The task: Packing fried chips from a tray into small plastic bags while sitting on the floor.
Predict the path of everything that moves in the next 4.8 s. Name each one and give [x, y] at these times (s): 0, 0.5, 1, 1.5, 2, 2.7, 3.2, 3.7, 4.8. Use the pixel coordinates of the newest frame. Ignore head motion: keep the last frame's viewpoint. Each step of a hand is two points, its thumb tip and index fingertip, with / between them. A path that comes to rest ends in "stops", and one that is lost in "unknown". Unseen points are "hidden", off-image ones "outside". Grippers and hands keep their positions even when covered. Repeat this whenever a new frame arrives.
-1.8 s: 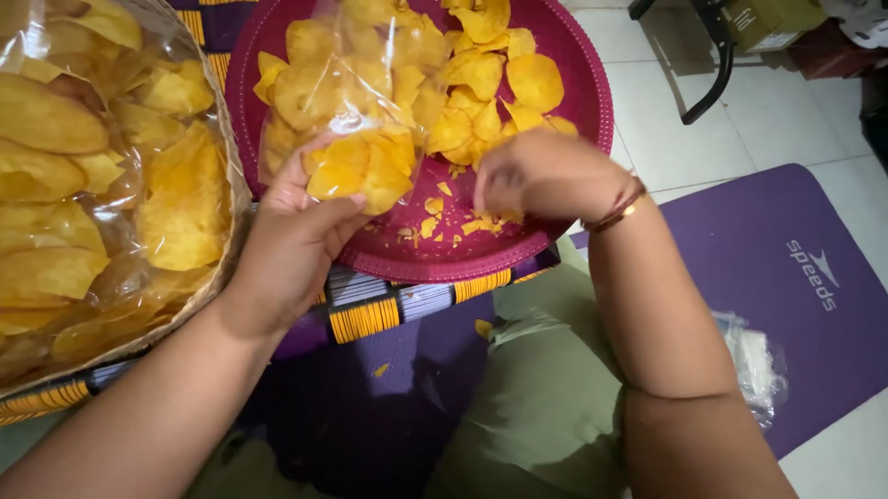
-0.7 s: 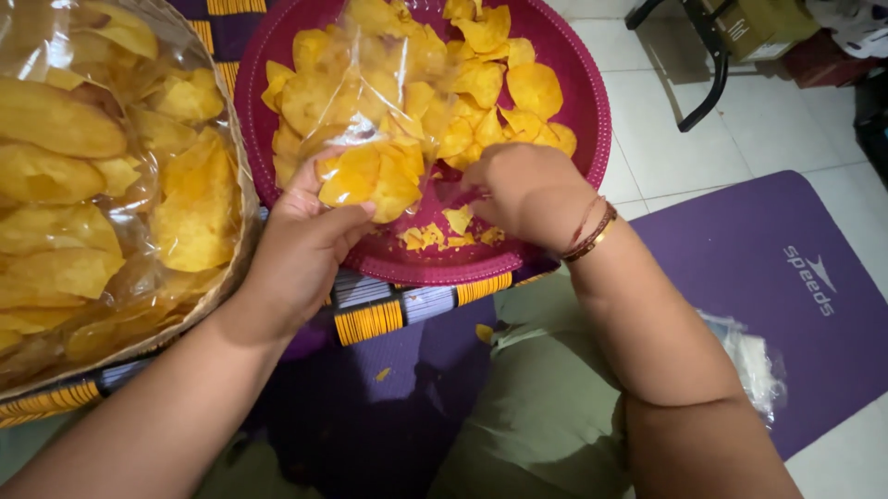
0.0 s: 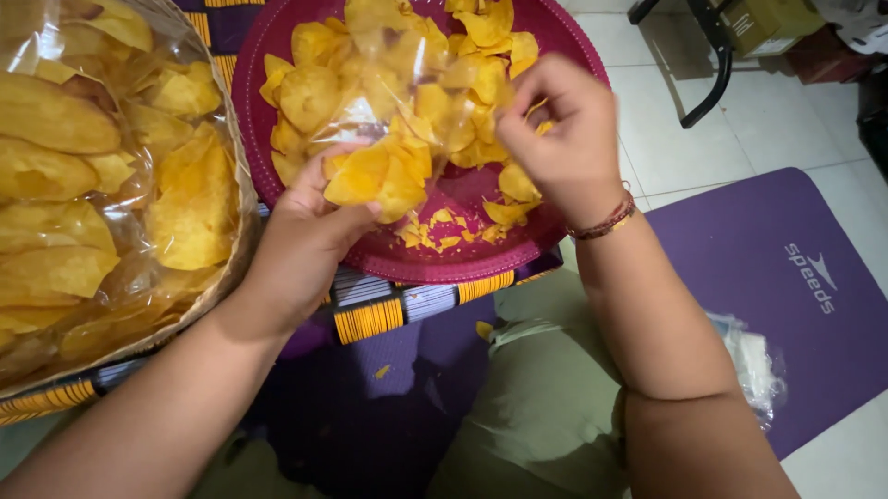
clear plastic bag filled with chips: [391, 128] [399, 130] [372, 121] [376, 113] [378, 111] [408, 129] [397, 121] [370, 105] [374, 108]
small yellow chip pieces: [506, 212] [506, 212] [506, 212] [506, 212] [467, 225] [562, 41] hidden hidden hidden
left hand: [373, 212]/[372, 145] [380, 214]/[379, 147] [365, 206]/[360, 137] [368, 205]/[367, 142] [368, 204]/[367, 144] [385, 218]/[388, 163] [373, 208]/[376, 152] [359, 198]/[355, 139] [364, 201]/[360, 141]
right hand: [510, 115]/[520, 119] [490, 82]/[479, 71] [441, 146]/[442, 142] [483, 108]/[485, 109] [480, 236]/[481, 221] [551, 51]/[576, 53] [541, 53]/[535, 77] [431, 248]/[404, 244] [505, 196]/[491, 160]

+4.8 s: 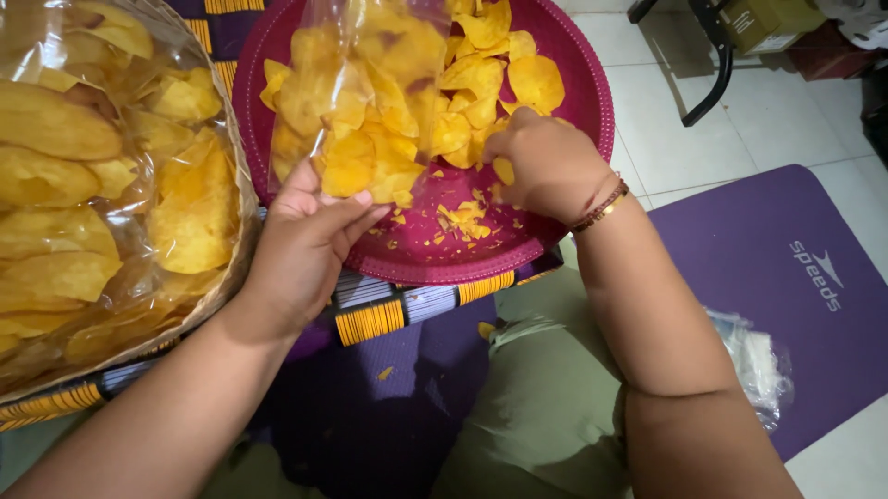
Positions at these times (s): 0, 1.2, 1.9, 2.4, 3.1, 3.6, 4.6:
handful of broken chip pieces: [465, 220] [465, 220] [429, 248] [426, 242] [426, 242] [418, 242] [414, 246]
right hand: [503, 195]/[489, 160] [467, 203]/[427, 196] [433, 232]/[414, 240] [432, 261]/[416, 239] [442, 259]/[420, 236] [453, 235]/[395, 244] [433, 240]/[409, 231]

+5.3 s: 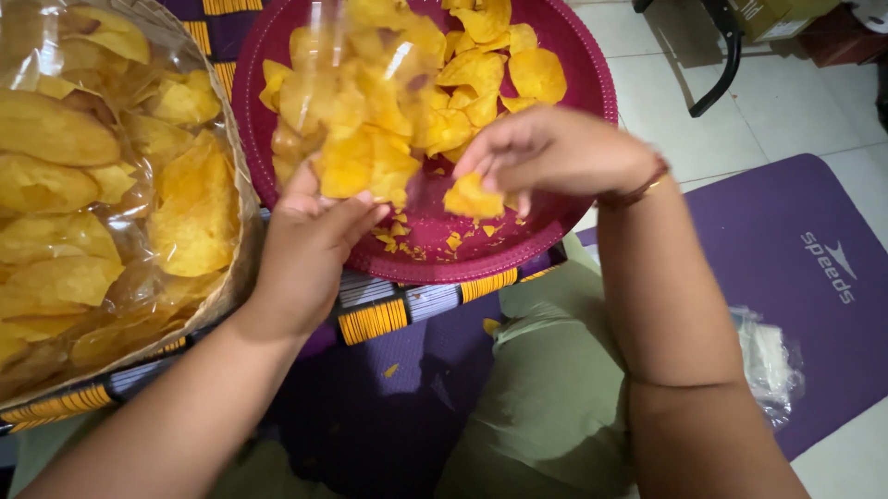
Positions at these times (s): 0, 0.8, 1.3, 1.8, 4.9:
clear plastic bag filled with chips: [369, 111] [386, 110] [410, 95] [402, 121] hidden
left hand: [366, 199]/[357, 143] [374, 206]/[372, 149] [349, 141]/[342, 77] [344, 128]/[336, 93] unknown
right hand: [492, 186]/[463, 178] [515, 96]/[488, 51] [485, 103]/[483, 97] [483, 85]/[487, 88] [489, 93]/[479, 75]

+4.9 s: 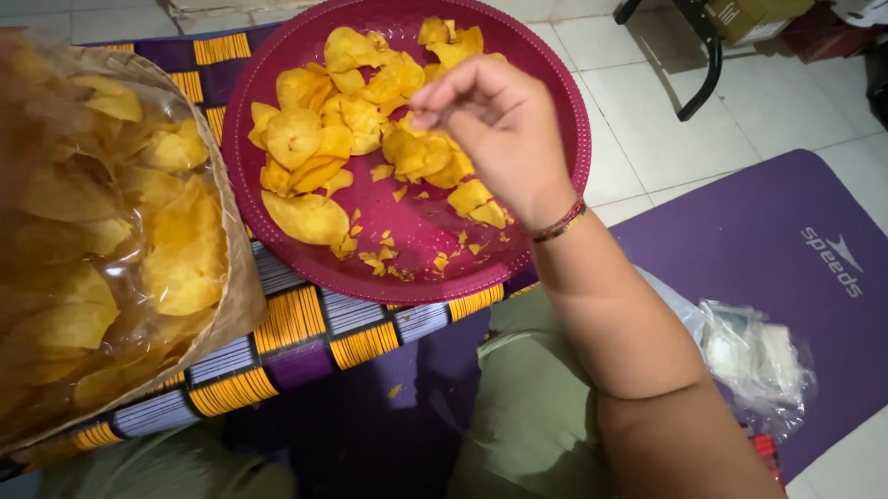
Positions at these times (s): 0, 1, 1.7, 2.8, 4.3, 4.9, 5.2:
small clear plastic bag: hidden hidden hidden hidden hidden [729, 350] [666, 153]
right hand: [445, 117]/[431, 102] [637, 357]/[642, 341] [605, 357]/[608, 359] [680, 323]/[682, 323] [612, 365]/[616, 365] [731, 339]/[735, 340] [741, 165]/[753, 151]

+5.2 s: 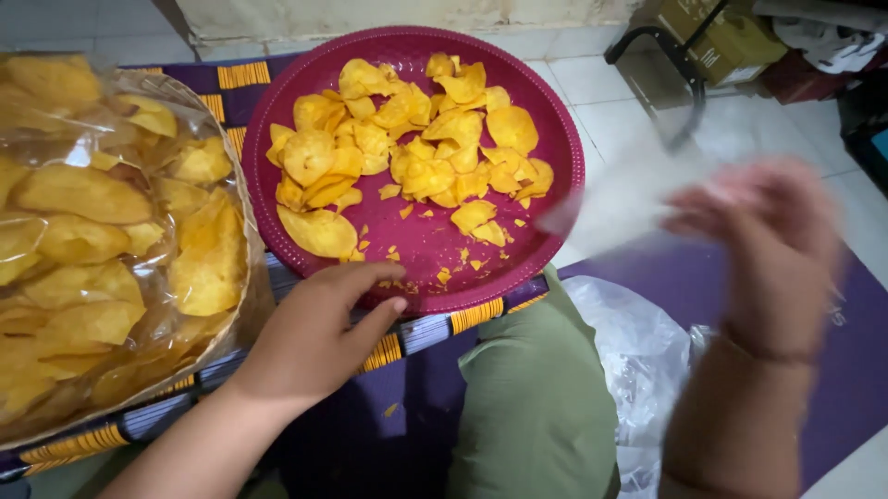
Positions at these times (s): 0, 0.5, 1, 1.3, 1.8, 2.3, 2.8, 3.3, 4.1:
small clear plastic bag: [652, 180] [324, 205] [371, 259] [376, 266] [369, 277] [391, 300] [385, 326] [385, 316] [357, 276]
left hand: [394, 311]/[395, 273] [296, 222]/[301, 170] [344, 261]/[334, 225] [323, 237]/[343, 215] [302, 234]/[291, 237] [343, 267]/[297, 259] [355, 268]/[370, 245] [341, 248]/[364, 268] [342, 256]/[366, 223]
right hand: [718, 192]/[729, 180] [385, 234]/[388, 230] [402, 214]/[399, 215] [403, 223]/[405, 223] [415, 225]/[422, 228] [415, 236]/[418, 229] [405, 236]/[396, 230] [396, 233]/[409, 221] [354, 305]/[355, 306]

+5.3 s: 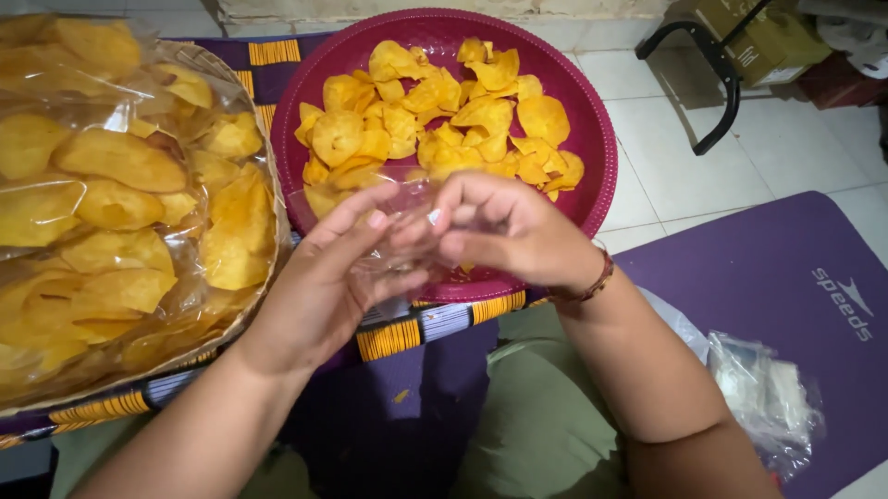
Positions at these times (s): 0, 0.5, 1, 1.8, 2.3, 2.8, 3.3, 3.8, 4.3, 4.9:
small clear plastic bag: [388, 236] [398, 217] [400, 204] [418, 204] [403, 211] [378, 156] [354, 143] [365, 132] [366, 134] [357, 129]
round yellow chip: hidden hidden [492, 161] [418, 211] [394, 226] [422, 201] [386, 179] [395, 181] [389, 184] [377, 179]
left hand: [372, 216]/[401, 184] [358, 218]/[379, 187] [347, 212]/[367, 183] [384, 217]/[394, 178] [378, 220]/[390, 175] [384, 199]/[382, 171] [385, 205]/[373, 158] [386, 212]/[392, 168] [384, 213]/[378, 166] [375, 208]/[365, 158]
right hand: [446, 240]/[448, 233] [477, 223]/[453, 174] [521, 165]/[520, 140] [448, 186]/[471, 164] [455, 197]/[429, 168] [444, 189]/[438, 143] [397, 145]/[357, 65] [474, 168]/[448, 134] [495, 148]/[495, 144] [461, 248]/[443, 244]

